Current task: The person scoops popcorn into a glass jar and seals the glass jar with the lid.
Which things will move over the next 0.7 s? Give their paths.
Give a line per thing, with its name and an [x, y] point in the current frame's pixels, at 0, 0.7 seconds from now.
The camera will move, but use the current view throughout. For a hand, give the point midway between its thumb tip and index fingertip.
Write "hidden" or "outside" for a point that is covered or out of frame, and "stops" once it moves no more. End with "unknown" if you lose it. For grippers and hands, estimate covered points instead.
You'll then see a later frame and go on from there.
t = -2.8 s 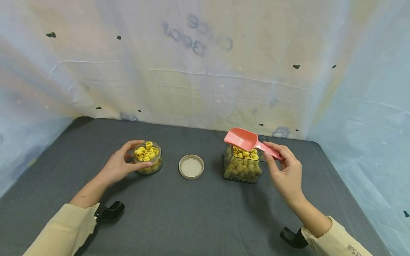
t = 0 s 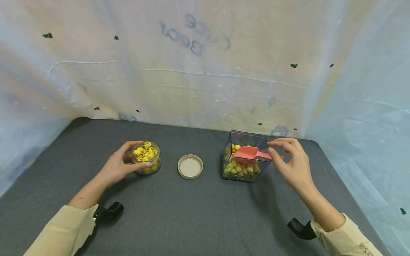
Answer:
right hand: [267, 148] [252, 145]

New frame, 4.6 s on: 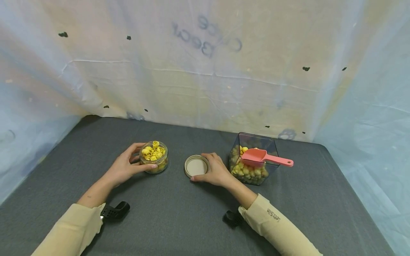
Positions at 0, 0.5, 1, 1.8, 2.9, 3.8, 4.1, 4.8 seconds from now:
round beige jar lid: [196, 166] [192, 162] [185, 154] [179, 148] [168, 141] [157, 146] [155, 147] [154, 150]
right hand: [193, 166] [189, 160] [182, 152] [175, 145] [164, 140] [153, 147] [149, 149] [148, 151]

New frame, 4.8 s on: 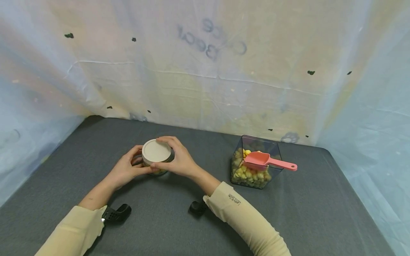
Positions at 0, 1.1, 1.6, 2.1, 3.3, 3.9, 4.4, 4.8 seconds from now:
left hand: [149, 157] [149, 157] [149, 157] [149, 158] [147, 155] [149, 151] [148, 149] [150, 152]
right hand: [151, 152] [152, 151] [160, 150] [159, 154] [156, 159] stops

